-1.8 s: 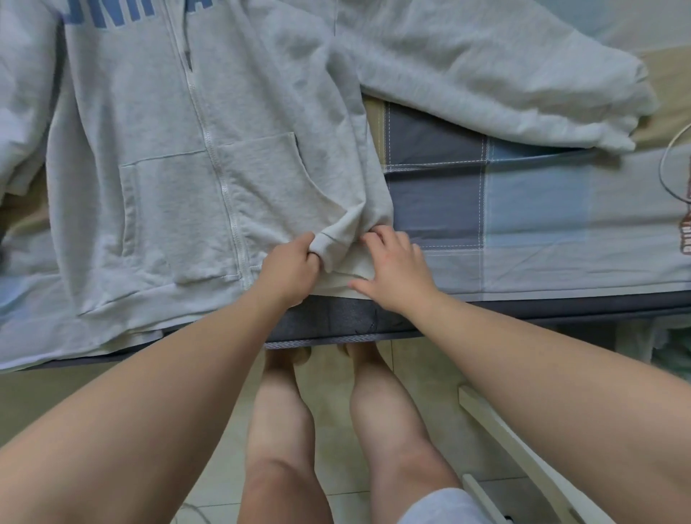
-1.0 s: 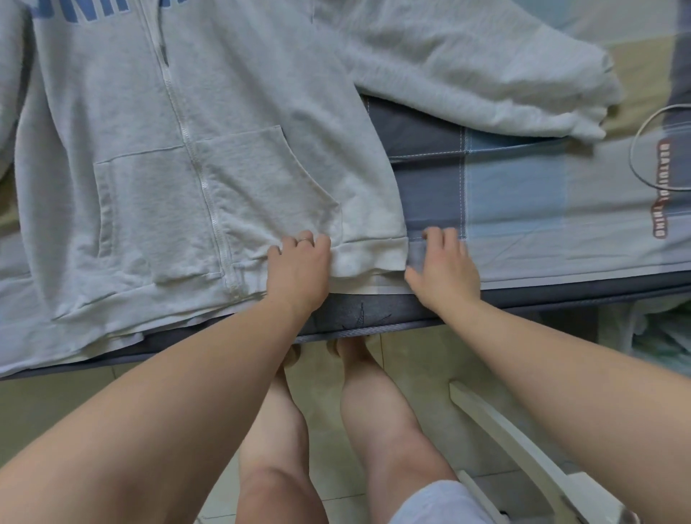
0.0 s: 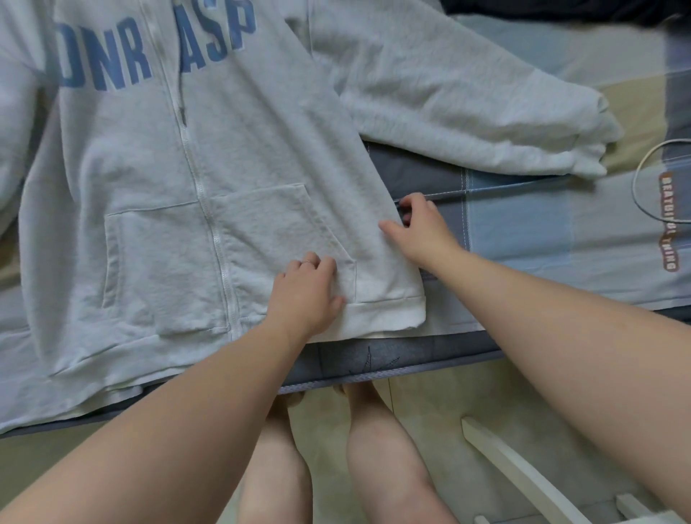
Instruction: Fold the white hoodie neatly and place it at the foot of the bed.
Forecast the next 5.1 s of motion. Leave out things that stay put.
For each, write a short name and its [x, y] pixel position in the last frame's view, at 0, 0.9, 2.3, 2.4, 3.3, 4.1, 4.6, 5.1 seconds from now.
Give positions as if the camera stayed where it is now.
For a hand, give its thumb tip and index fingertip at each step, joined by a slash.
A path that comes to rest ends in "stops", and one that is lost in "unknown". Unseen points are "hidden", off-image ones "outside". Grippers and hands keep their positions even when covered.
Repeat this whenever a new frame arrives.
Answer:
white zip hoodie with blue letters: [194, 157] [195, 137] [316, 84] [271, 97] [114, 115] [4, 194] [24, 215] outside
left hand: [343, 293]/[331, 272] [407, 186]/[407, 151] [531, 88]/[535, 50] [485, 85]/[482, 48] outside outside outside outside
right hand: [381, 220]/[397, 207] [536, 119]/[585, 74] [608, 32]/outside [544, 54]/[544, 14] [73, 106]/[87, 58] outside outside outside

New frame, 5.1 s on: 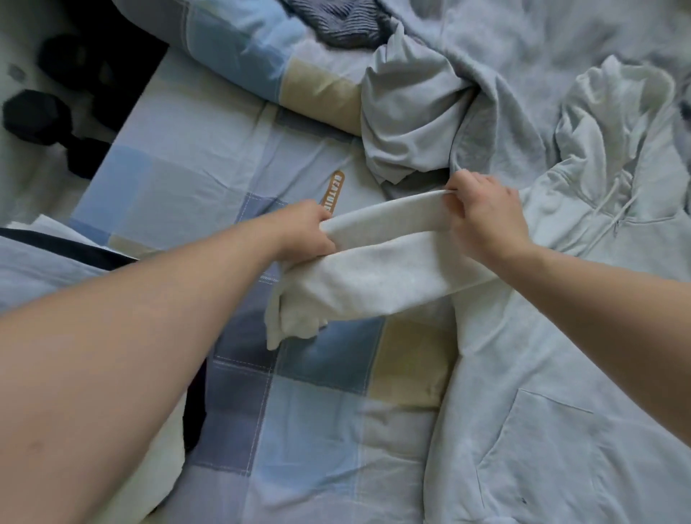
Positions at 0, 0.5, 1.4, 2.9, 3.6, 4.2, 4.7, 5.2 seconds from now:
white zip hoodie with blue letters: [578, 362] [516, 348] [510, 258] [573, 342] [534, 316] [542, 321] [550, 350] [560, 371]
left hand: [337, 250]/[336, 240] [275, 196]/[251, 181] [215, 199]/[202, 204] [291, 242]/[298, 208] [585, 516]/[558, 445] outside/[497, 506] outside outside
right hand: [449, 196]/[450, 199] [348, 217]/[360, 196] [312, 169]/[312, 175] [378, 259]/[379, 242] outside/[661, 472] outside outside outside

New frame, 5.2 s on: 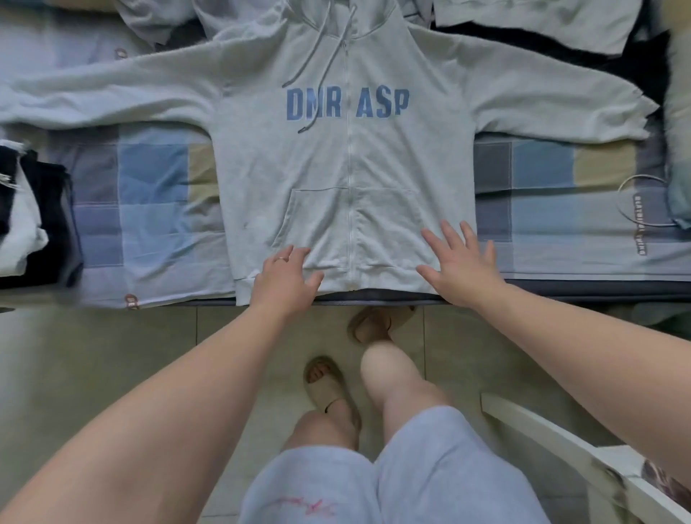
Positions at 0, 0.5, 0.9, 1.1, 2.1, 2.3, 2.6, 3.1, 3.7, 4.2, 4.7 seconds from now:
white zip hoodie with blue letters: [350, 157] [350, 157] [350, 157] [350, 157] [351, 122] [349, 114] [345, 99] [346, 108] [345, 89] [346, 60] [347, 58]
left hand: [318, 271]/[306, 248] [314, 119]/[279, 75] outside outside outside outside outside outside outside outside outside
right hand: [420, 262]/[426, 227] [466, 113]/[472, 44] outside outside outside outside outside outside outside outside outside

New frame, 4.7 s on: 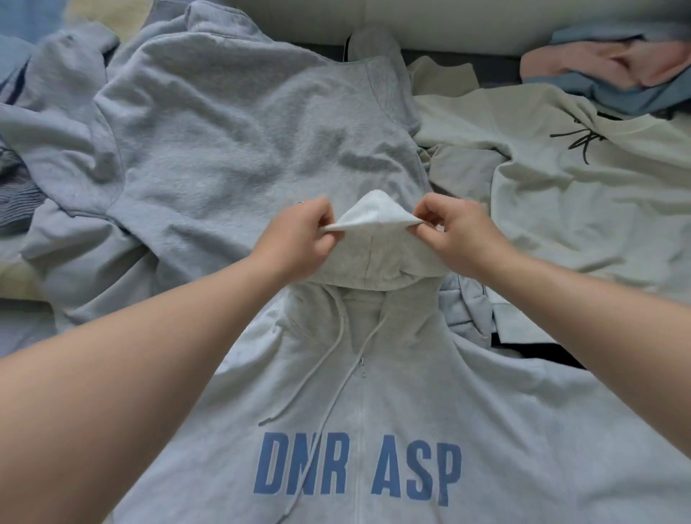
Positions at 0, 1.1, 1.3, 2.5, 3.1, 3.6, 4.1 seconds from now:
white zip hoodie with blue letters: [360, 465] outside outside outside outside outside outside
left hand: [338, 230]/[326, 231] [334, 373]/[342, 339] [340, 380]/[343, 339] [469, 503]/[474, 433] outside outside outside
right hand: [410, 225]/[415, 228] [344, 433]/[365, 354] [349, 436]/[372, 356] [545, 475]/[578, 436] outside outside outside

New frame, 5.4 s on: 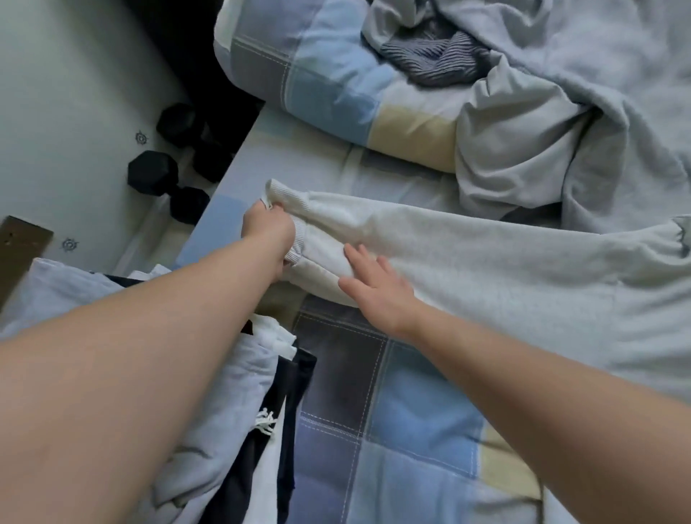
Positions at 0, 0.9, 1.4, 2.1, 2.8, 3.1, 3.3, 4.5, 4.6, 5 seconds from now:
white zip hoodie with blue letters: [594, 319] [636, 403] [656, 438] [659, 442] [650, 439] [667, 469] [643, 456] [689, 512] [689, 512] [678, 432]
left hand: [277, 205]/[285, 202] [449, 289]/[449, 256] [652, 459]/[629, 401] outside outside outside outside outside outside [354, 292]/[344, 263]
right hand: [344, 279]/[344, 244] [622, 295]/[639, 263] outside/[660, 436] outside outside outside outside outside outside [487, 383]/[506, 346]

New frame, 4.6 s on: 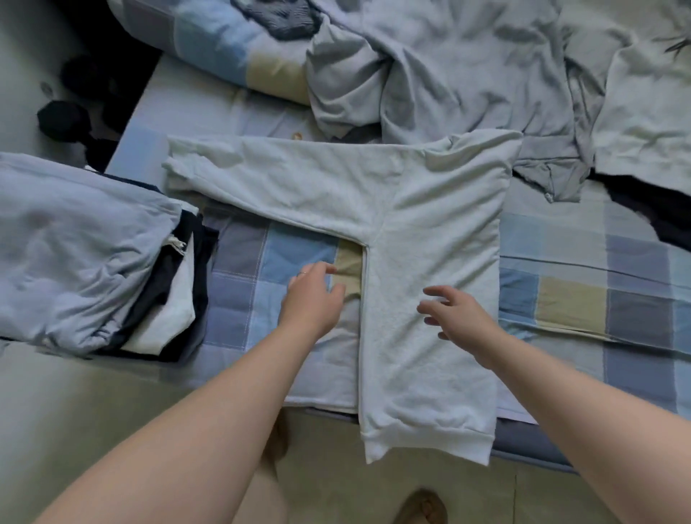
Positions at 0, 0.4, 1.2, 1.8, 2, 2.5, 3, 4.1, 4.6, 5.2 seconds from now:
white zip hoodie with blue letters: [426, 270] [417, 229] [396, 189] [420, 265] [441, 279] [445, 279] [430, 286] [424, 278] [416, 275] [411, 270]
left hand: [339, 281]/[333, 270] [231, 168]/[226, 154] [206, 120]/[201, 129] [410, 128]/[402, 140] [520, 150]/[502, 162] [483, 212]/[469, 216] [421, 254]/[398, 232] [438, 213]/[427, 184] [423, 234]/[418, 208] [421, 280]/[412, 251]
right hand: [420, 303]/[420, 290] [319, 217]/[336, 201] [268, 144]/[277, 154] [438, 124]/[400, 137] [538, 151]/[499, 158] [544, 195]/[514, 200] [487, 230]/[481, 210] [441, 183]/[451, 158] [429, 233]/[432, 208] [430, 277]/[441, 249]

